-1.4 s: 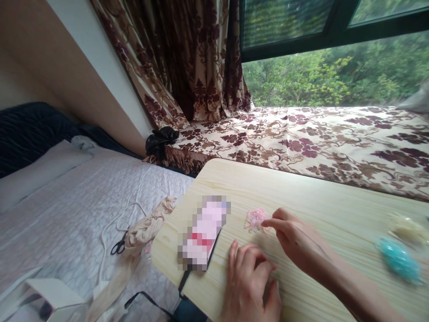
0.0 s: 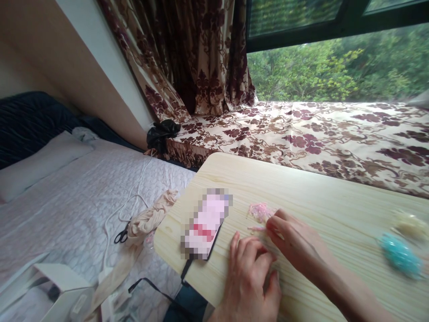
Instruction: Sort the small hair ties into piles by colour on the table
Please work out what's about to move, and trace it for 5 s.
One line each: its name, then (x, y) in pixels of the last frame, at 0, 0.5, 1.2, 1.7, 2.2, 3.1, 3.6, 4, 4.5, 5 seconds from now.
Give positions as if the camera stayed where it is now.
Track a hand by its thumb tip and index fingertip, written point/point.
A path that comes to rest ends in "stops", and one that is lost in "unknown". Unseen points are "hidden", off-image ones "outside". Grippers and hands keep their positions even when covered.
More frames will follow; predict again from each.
translucent lilac hair tie: hidden (282, 232) (282, 229) (282, 229) (282, 229) (282, 229) (282, 229) (282, 229) (281, 226) (296, 232)
right hand: (271, 225)/(271, 237) (292, 233)/(295, 245) (300, 232)/(291, 235) unknown

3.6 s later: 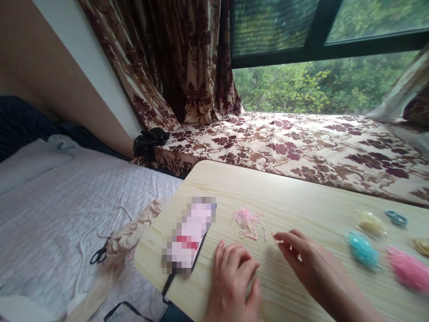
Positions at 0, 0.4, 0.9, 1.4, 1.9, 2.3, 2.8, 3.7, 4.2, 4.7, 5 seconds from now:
translucent lilac hair tie: (265, 233) (265, 233) (262, 230) (275, 235) (382, 287) outside outside outside hidden hidden hidden
right hand: (280, 243)/(273, 244) (268, 227)/(259, 225) (269, 228)/(262, 231) (275, 231)/(274, 241) (386, 286)/(379, 289) outside outside outside outside unknown

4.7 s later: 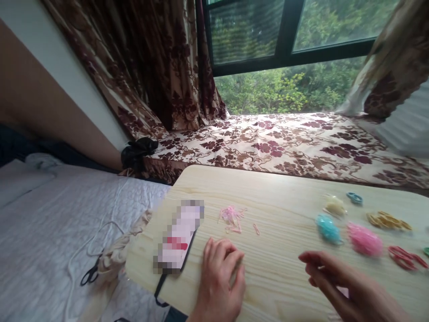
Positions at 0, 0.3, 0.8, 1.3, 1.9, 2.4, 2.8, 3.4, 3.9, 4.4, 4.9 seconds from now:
pale yellow hair tie: hidden hidden hidden (238, 221) (255, 232) (250, 233) (255, 234) (348, 240) (347, 204) hidden hidden

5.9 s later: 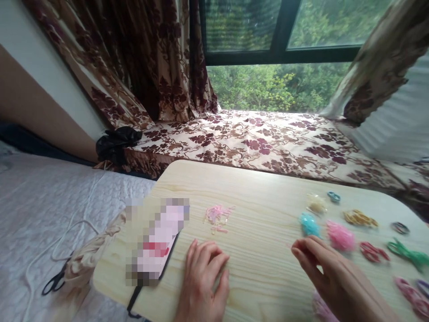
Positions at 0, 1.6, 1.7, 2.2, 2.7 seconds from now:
pale yellow hair tie: hidden hidden hidden (224, 229) (239, 232)
left hand: (218, 268)/(228, 259) (214, 263)/(224, 252) (209, 257)/(217, 246) (204, 256)/(213, 244) (205, 254)/(213, 244)
right hand: (293, 248)/(297, 262) (265, 246)/(266, 248) (245, 240)/(245, 249) (226, 225)/(228, 234) (239, 227)/(244, 239)

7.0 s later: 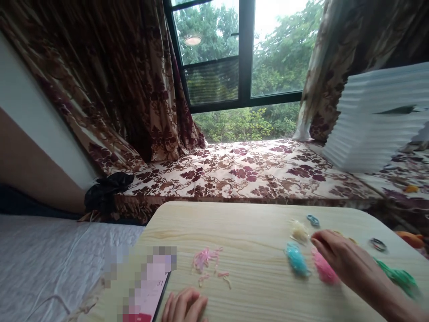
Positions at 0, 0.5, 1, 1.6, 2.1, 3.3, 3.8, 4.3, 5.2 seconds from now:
pale yellow hair tie: (310, 238) (303, 225) hidden hidden hidden hidden hidden hidden hidden
pale yellow hair tie: (227, 283) (227, 283) (227, 283) (227, 283) (226, 275) (309, 241) (305, 224) hidden hidden
right hand: (311, 237)/(312, 246) (298, 226)/(304, 228) (303, 227)/(300, 231) (233, 284)/(231, 289) (231, 275)/(232, 284) (308, 240)/(309, 247) (299, 227)/(304, 226) (299, 233)/(297, 236) (226, 283)/(217, 286)

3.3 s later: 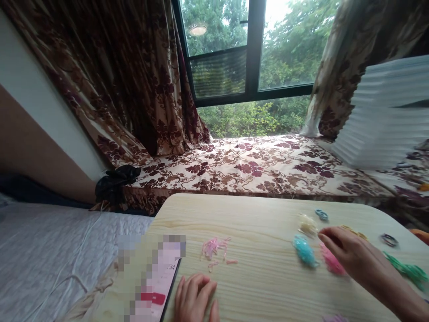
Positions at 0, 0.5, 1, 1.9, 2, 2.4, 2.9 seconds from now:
pale yellow hair tie: (318, 234) (313, 219) hidden hidden hidden hidden hidden
pale peach hair tie: (212, 266) (212, 266) (212, 266) (212, 266) (212, 266) (216, 268) (228, 270)
right hand: (317, 234)/(318, 240) (306, 221)/(312, 221) (308, 226)/(305, 230) (235, 270)/(225, 273) (231, 270)/(219, 270) (227, 272)/(217, 279) (246, 274)/(236, 276)

